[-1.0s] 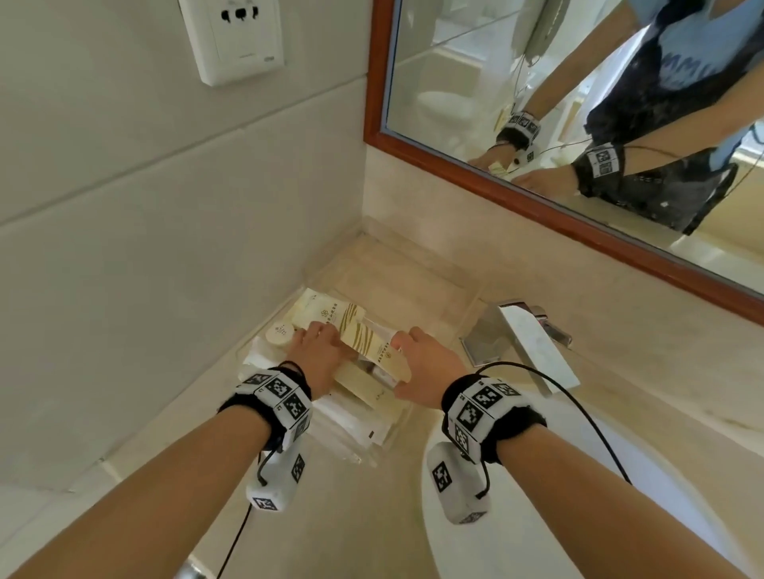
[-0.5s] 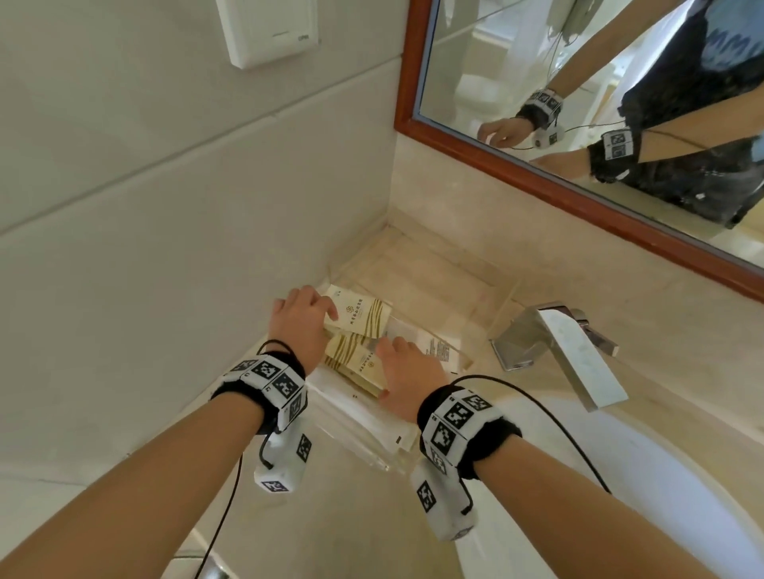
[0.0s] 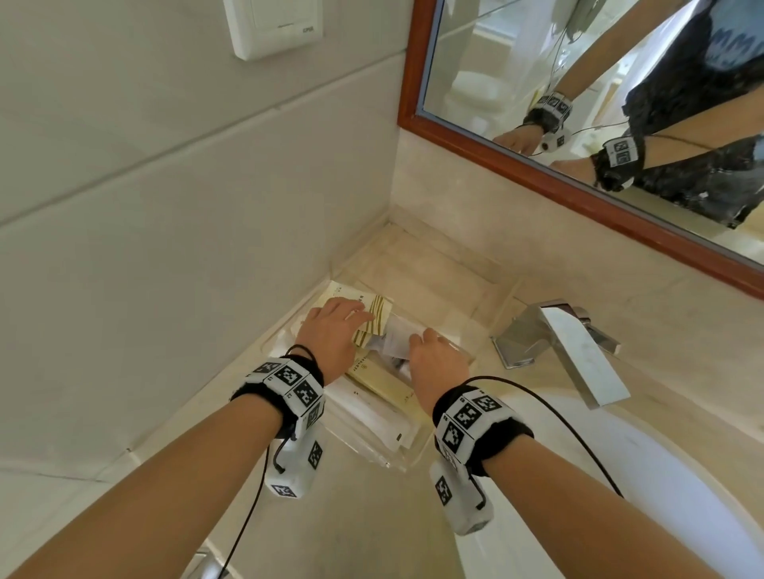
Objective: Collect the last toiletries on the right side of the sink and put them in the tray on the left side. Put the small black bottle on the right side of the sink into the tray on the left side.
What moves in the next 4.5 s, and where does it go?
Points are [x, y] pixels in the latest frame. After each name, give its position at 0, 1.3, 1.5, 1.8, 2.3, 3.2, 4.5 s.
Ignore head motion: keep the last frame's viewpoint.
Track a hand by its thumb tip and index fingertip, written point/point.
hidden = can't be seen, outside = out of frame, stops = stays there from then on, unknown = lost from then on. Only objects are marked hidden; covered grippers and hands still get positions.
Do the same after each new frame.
left hand: [350, 334]/[373, 308] [375, 338]/[384, 305] [368, 340]/[380, 318] [371, 330]/[379, 318] [370, 325]/[392, 316] outside outside
right hand: [422, 369]/[413, 345] [410, 367]/[404, 343] [396, 357]/[403, 335] [406, 365]/[402, 342] [429, 360]/[425, 335] outside outside

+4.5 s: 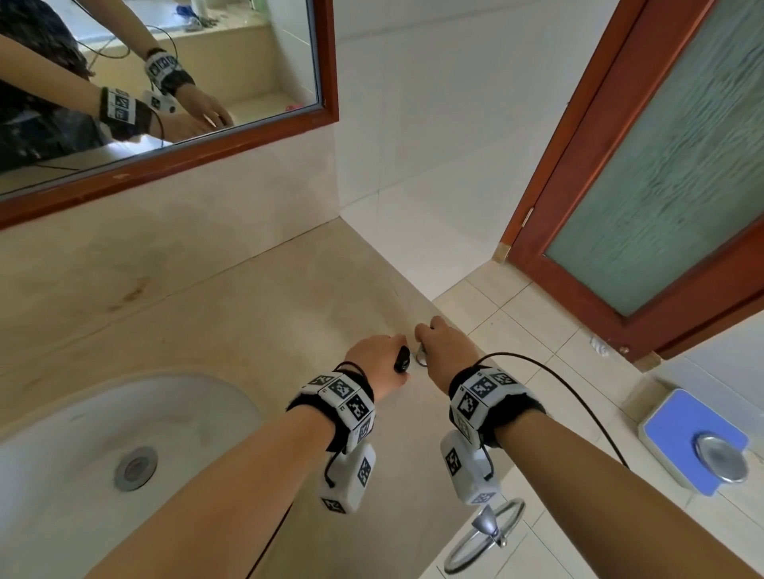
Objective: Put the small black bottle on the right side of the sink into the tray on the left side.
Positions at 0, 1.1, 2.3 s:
small black bottle: [402, 358] outside outside
small black bottle: [423, 355] outside outside
left hand: [406, 366]/[400, 352] outside outside
right hand: [436, 353]/[420, 336] outside outside

